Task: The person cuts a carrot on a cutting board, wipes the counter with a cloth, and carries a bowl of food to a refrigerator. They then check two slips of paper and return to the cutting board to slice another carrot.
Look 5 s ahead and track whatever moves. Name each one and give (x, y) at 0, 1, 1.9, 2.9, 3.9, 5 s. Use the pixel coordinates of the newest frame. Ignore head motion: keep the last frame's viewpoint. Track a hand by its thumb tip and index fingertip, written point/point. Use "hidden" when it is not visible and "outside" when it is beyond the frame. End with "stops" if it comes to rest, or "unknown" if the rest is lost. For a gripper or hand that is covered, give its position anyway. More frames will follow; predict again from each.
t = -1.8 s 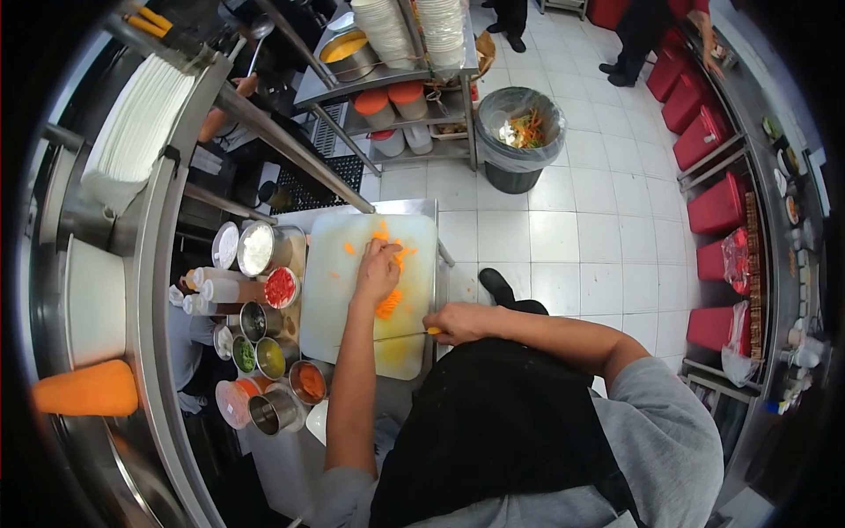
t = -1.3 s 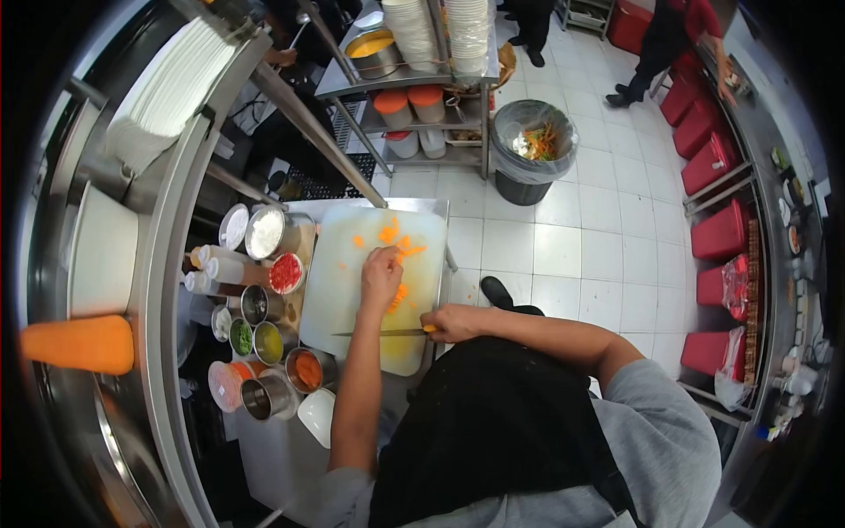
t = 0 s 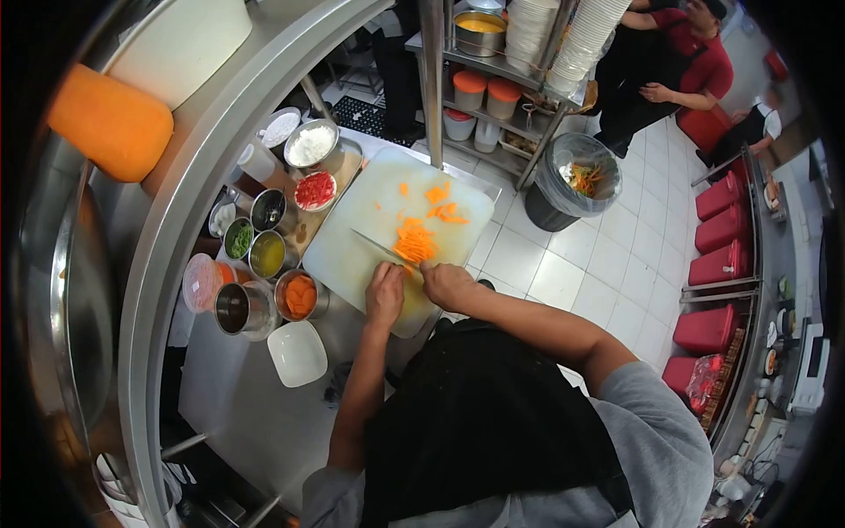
yellow-handled chef's knife: (399, 257) (393, 256) (393, 258) (392, 257) (409, 291) (408, 291)
left hand: (401, 271)/(402, 268) (400, 273)/(401, 270) (400, 273)/(401, 270) (404, 272)/(407, 269) (421, 220)/(425, 206) (406, 229)/(398, 226)
right hand: (426, 279)/(431, 269) (420, 278)/(425, 267) (419, 281)/(423, 272) (409, 275)/(415, 264) (440, 307)/(442, 288) (433, 305)/(435, 296)

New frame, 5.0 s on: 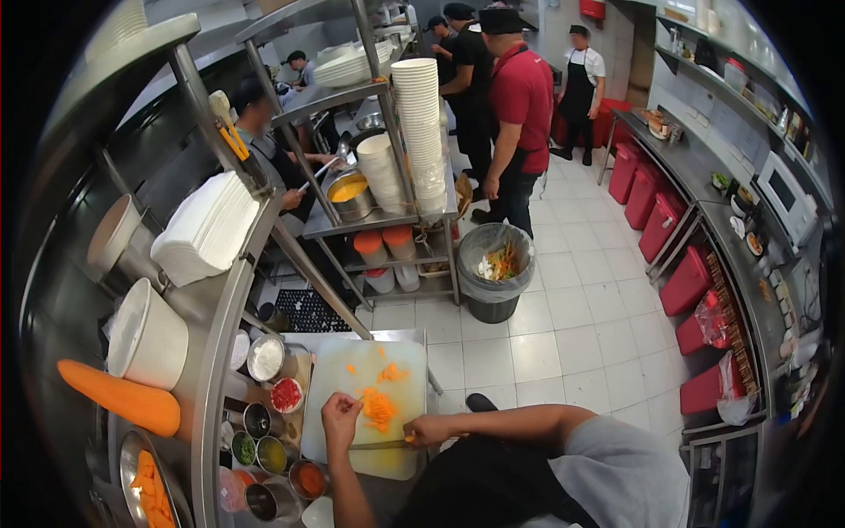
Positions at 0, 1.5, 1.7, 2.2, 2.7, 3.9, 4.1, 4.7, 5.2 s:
yellow-handled chef's knife: (388, 444) (388, 418) (388, 419) (387, 418) (382, 422) (363, 439) stops
small carrot slice: (360, 401) (379, 441) (380, 442) (382, 439) (381, 440) (379, 445) stops
left hand: (361, 401)/(353, 402) (379, 444)/(372, 438) (380, 445)/(375, 437) (378, 442)/(377, 433) (376, 442)/(376, 434) (376, 447)/(373, 444) (377, 447)/(374, 445) (376, 450)/(371, 445) (373, 454)/(371, 452)
right hand: (412, 445)/(412, 437) (406, 422)/(410, 418) (405, 422)/(409, 418) (405, 423)/(406, 417) (406, 428)/(405, 419) (391, 446)/(387, 434) stops

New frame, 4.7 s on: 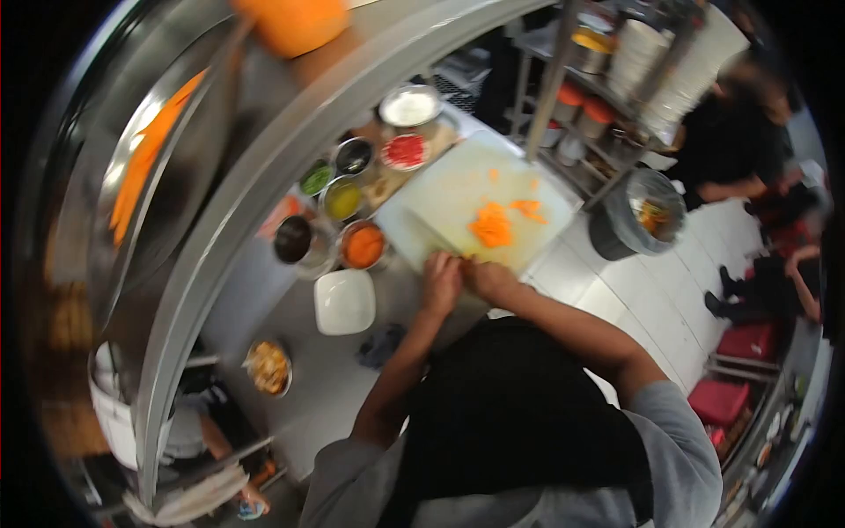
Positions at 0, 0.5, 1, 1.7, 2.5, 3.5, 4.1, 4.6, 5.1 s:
yellow-handled chef's knife: (449, 246) (458, 252) (451, 251) (482, 259) (475, 266) (488, 240) (492, 245) (485, 256) (480, 256)
left hand: (456, 267)/(458, 258) (452, 268)/(451, 265) (463, 273)/(463, 268) (511, 198)/(512, 190) (509, 210)/(514, 204) (463, 254)/(467, 250) (491, 277)/(492, 269) stops
right hand: (467, 272)/(476, 263) (477, 273)/(483, 261) (474, 275)/(479, 266) (504, 285)/(507, 278) (500, 287)/(501, 279) (509, 261)/(512, 256) (516, 267)/(519, 263) (508, 283)/(513, 273) (502, 289)/(509, 277)

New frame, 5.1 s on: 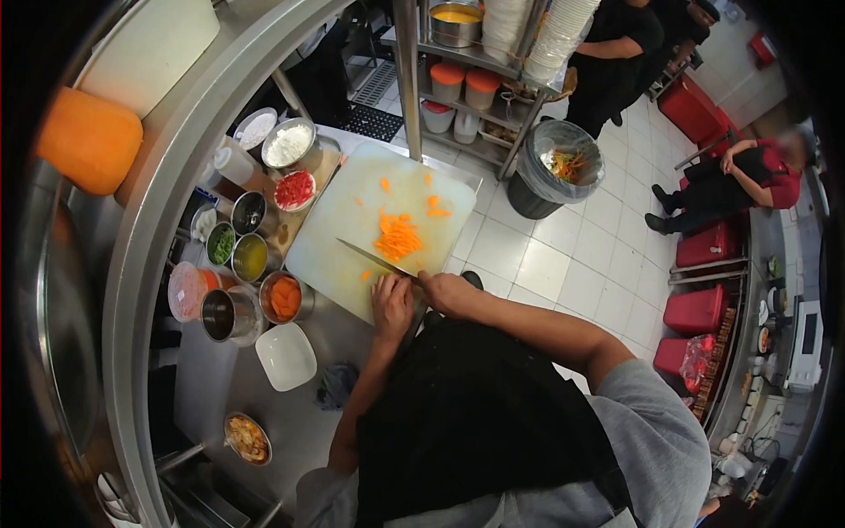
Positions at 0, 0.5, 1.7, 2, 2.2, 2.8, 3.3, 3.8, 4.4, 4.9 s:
yellow-handled chef's knife: (393, 269) (395, 268) (394, 265) (389, 265) (387, 265) (380, 266) (378, 267) (382, 273) (386, 286) (395, 247)
small carrot slice: (366, 276) (366, 276) (380, 280) (385, 283) hidden hidden hidden hidden hidden hidden
left hand: (409, 286)/(409, 279) (408, 286)/(409, 278) (377, 283)/(375, 279) (378, 284)/(378, 278) (384, 280)/(383, 275) (386, 279)/(383, 278) (386, 280)/(384, 277) (394, 235)/(396, 224) (432, 200)/(425, 198) (376, 270)/(376, 271)
right hand: (425, 294)/(429, 280) (418, 290)/(426, 276) (419, 287)/(424, 277) (414, 285)/(419, 273) (412, 285)/(417, 274) (407, 287)/(409, 275) (406, 288)/(408, 277) (406, 292)/(409, 282) (411, 297)/(413, 291) (417, 270)/(420, 267)

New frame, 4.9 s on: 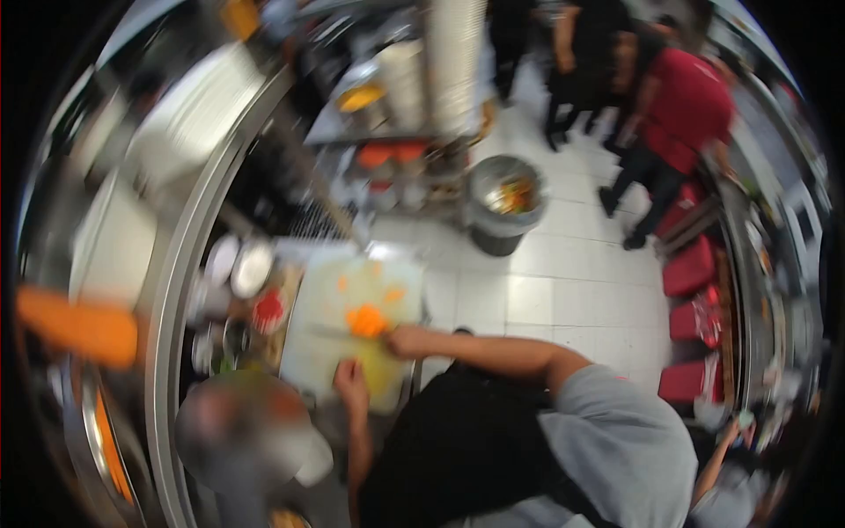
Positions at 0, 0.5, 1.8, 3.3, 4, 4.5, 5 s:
yellow-handled chef's knife: (366, 337) (359, 348) (350, 354) (365, 339) (352, 351) (365, 336) (379, 369)
left hand: (357, 360)/(357, 362) (360, 364)/(358, 359) (358, 363)/(357, 361) (360, 362)/(360, 365) (357, 358)/(357, 358) (382, 349)/(376, 335) (389, 294)/(388, 285)
right hand: (391, 351)/(394, 347) (384, 358)/(388, 349) (373, 366)/(377, 357) (389, 348)/(393, 340) (376, 362)/(379, 354) (404, 346)/(401, 329) (404, 374)/(398, 361)

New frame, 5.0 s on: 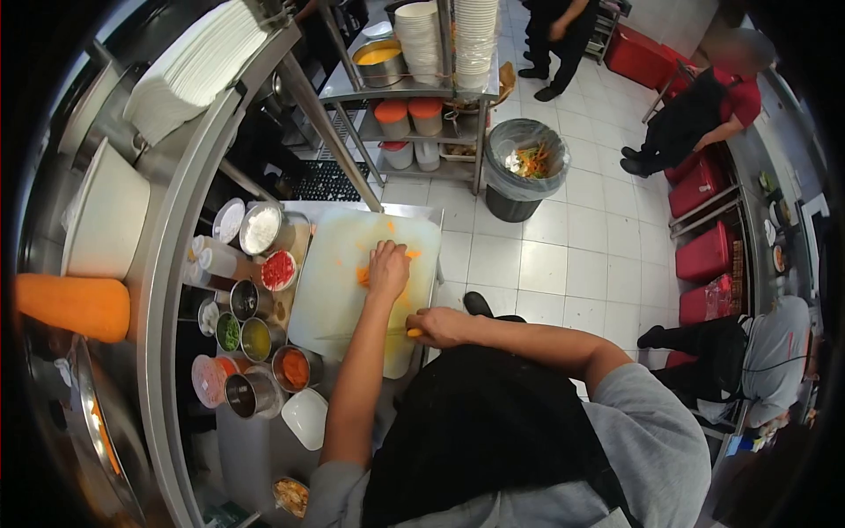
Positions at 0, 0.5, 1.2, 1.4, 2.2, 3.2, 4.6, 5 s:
yellow-handled chef's knife: (392, 333) (384, 316) (384, 306) (383, 306) (378, 310) (385, 323) (417, 262) (427, 256)
small carrot slice: hidden (359, 273) (378, 319) (379, 320) hidden hidden hidden hidden
left hand: (405, 254)/(404, 245) (359, 272)/(357, 271) (374, 324)/(373, 316) (377, 318)/(376, 315) (378, 315)/(377, 314) (356, 335)/(355, 326) (341, 270)/(327, 261) (359, 271)/(358, 253)
right hand: (417, 339)/(412, 325) (411, 323)/(409, 314) (408, 318)/(413, 310) (405, 319)/(413, 312) (400, 325)/(408, 317) (413, 328)/(413, 319) (443, 277)/(446, 266) (449, 274)/(452, 264)

